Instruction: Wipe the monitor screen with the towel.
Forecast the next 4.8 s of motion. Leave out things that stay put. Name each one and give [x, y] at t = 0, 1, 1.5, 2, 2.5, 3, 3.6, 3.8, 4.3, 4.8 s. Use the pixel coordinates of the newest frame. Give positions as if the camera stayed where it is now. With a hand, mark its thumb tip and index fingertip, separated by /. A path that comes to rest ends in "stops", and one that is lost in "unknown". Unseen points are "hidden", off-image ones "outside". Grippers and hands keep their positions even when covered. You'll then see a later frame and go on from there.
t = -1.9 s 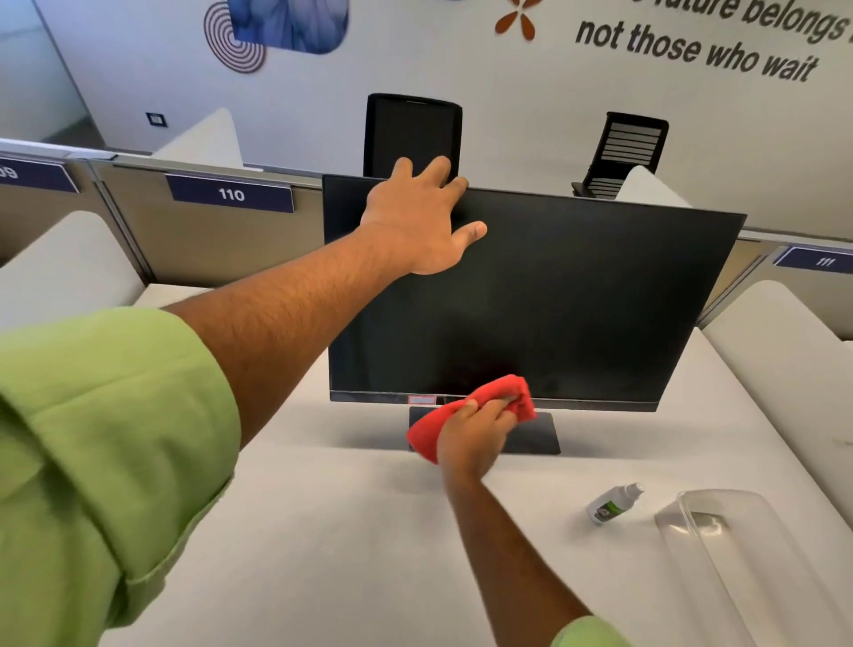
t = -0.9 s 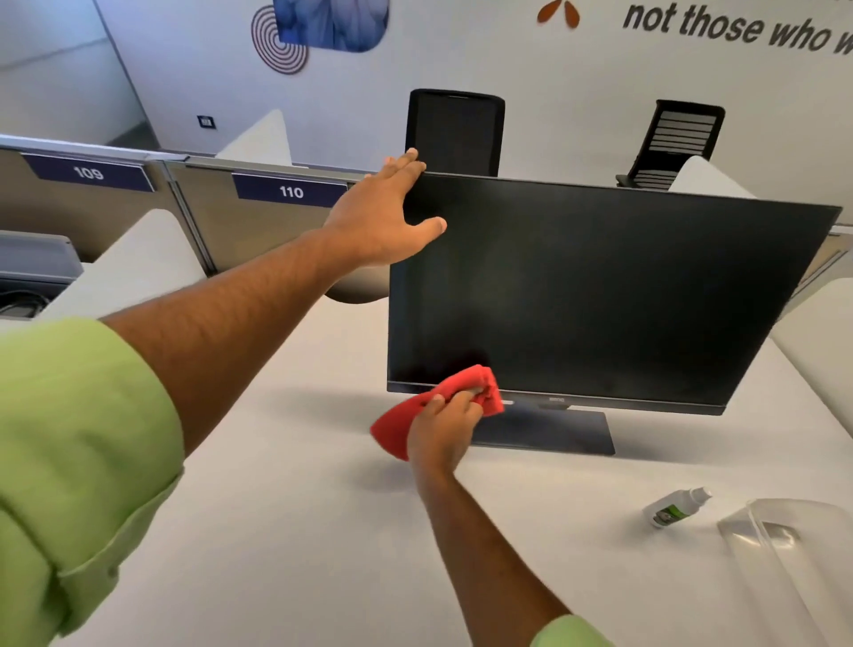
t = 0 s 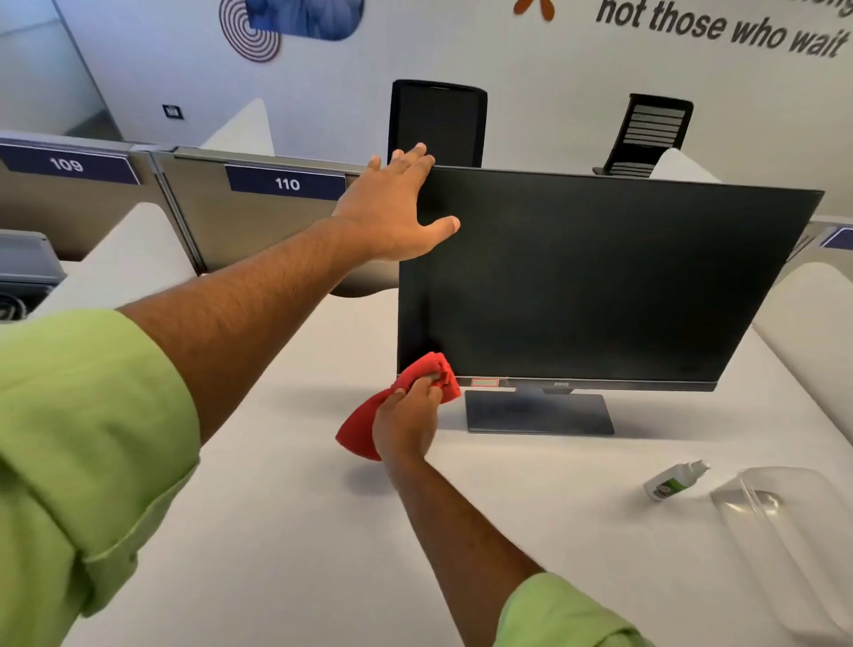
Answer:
red towel: [396, 404] [461, 434] [493, 429] [537, 409] [556, 393] [637, 274] [521, 278] [484, 335] [499, 251] [477, 265]
left hand: [454, 219]/[431, 152] [414, 316]/[400, 314] [494, 440]/[486, 428] [509, 426]/[507, 407] [540, 478]/[558, 414] [481, 249]/[460, 206] [425, 220]/[437, 157] [422, 221]/[437, 158] [414, 204]/[431, 160] [421, 175]/[438, 160]
right hand: [405, 386]/[432, 370] [505, 393]/[471, 403] [523, 408]/[518, 379] [579, 372]/[545, 380] [551, 388]/[559, 379] [651, 255]/[688, 237] [499, 285]/[486, 255] [472, 352]/[443, 332] [483, 259]/[461, 230] [461, 265]/[438, 243]

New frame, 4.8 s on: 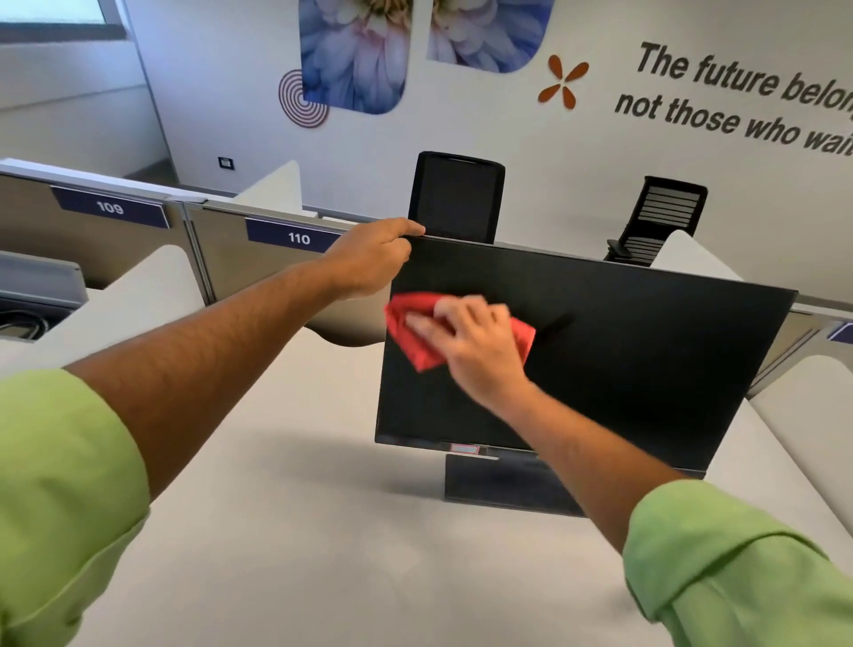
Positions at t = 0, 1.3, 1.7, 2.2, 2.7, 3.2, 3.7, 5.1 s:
red towel: [453, 331] [472, 416] [530, 339] [510, 429] [584, 326] [522, 453] [645, 291] [605, 416]
left hand: [400, 246]/[421, 233] [396, 246]/[414, 232] [408, 252]/[425, 231] [413, 255]/[423, 235] [503, 269]/[499, 231] [495, 270]/[499, 235] [499, 273]/[501, 236] [488, 264]/[502, 236]
right hand: [438, 329]/[417, 307] [465, 426]/[440, 402] [529, 340]/[504, 319] [503, 445]/[476, 415] [581, 333]/[553, 304] [506, 460]/[484, 436] [638, 301]/[625, 254] [592, 414]/[575, 397]

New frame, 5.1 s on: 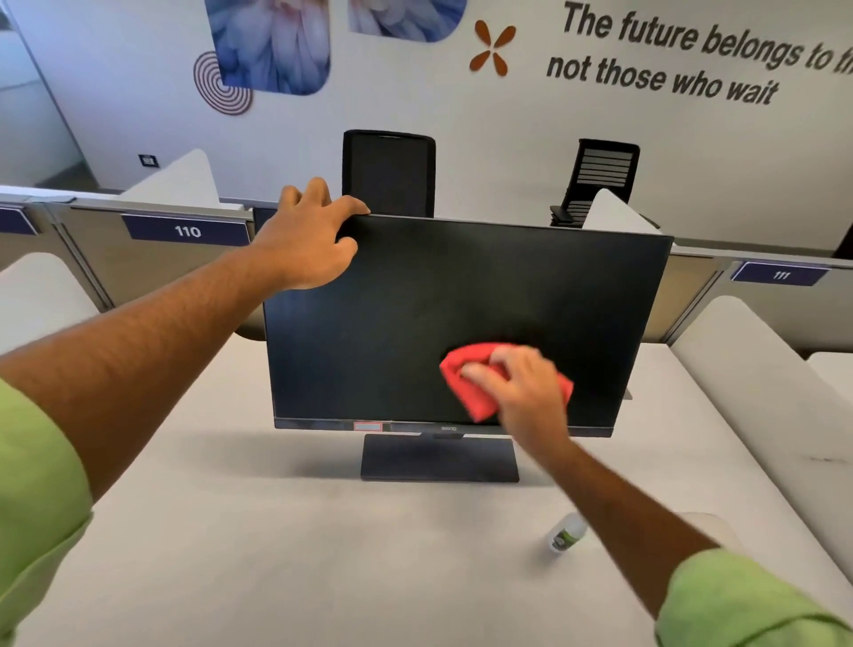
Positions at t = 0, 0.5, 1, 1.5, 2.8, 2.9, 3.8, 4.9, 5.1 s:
red towel: [501, 379] [513, 388] [605, 240] [508, 437] [548, 406] [508, 407] [495, 408] [399, 527] [420, 562]
left hand: [350, 236]/[366, 205] [350, 238]/[367, 205] [341, 242]/[363, 208] [361, 239]/[371, 207] [475, 273]/[465, 216] [477, 274]/[467, 217] [391, 254]/[387, 210] [377, 480]/[376, 466] [411, 529]/[403, 512]
right hand: [490, 379]/[471, 363] [493, 379]/[481, 369] [616, 256]/[603, 224] [480, 444]/[483, 425] [539, 414]/[550, 393] [499, 423]/[507, 398] [497, 420]/[507, 383] [404, 501]/[405, 473] [438, 512]/[430, 499]

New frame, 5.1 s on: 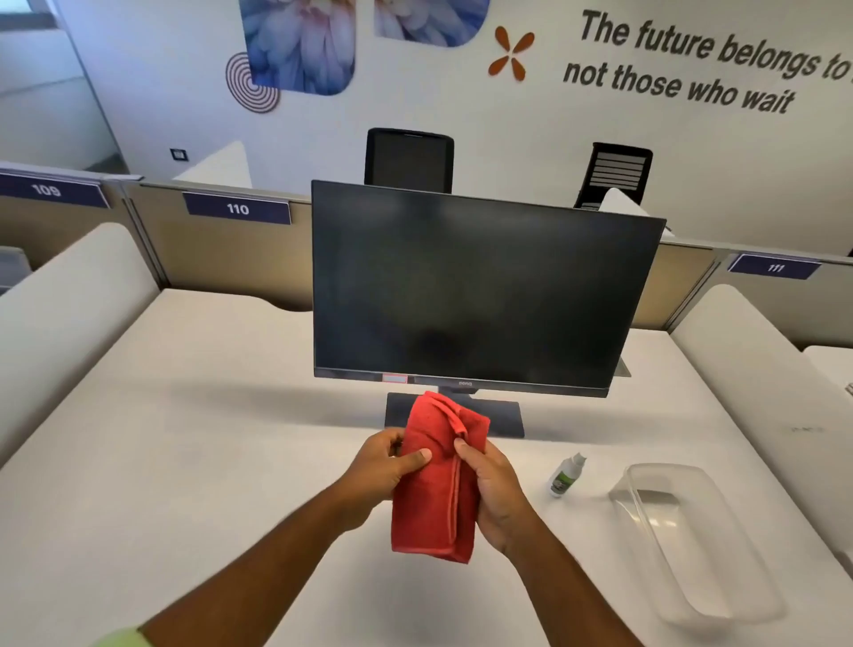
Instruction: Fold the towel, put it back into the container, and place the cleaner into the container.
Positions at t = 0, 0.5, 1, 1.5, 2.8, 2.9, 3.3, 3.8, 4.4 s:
red towel: [439, 478] [495, 532] [563, 578] [687, 578] [707, 548] [702, 548] [696, 546] [693, 546] [733, 559]
left hand: [433, 448]/[425, 439] [468, 502]/[447, 473] [539, 561]/[540, 505] [641, 554]/[632, 493] [675, 533]/[661, 493] [670, 533]/[657, 493] [682, 534]/[659, 494] [673, 538]/[649, 495] [673, 543]/[631, 500]
right hand: [455, 439]/[447, 432] [489, 514]/[510, 468] [560, 564]/[566, 520] [654, 559]/[665, 509] [661, 544]/[671, 490] [656, 547]/[669, 486] [656, 547]/[668, 497] [657, 557]/[658, 504] [615, 467]/[607, 446]

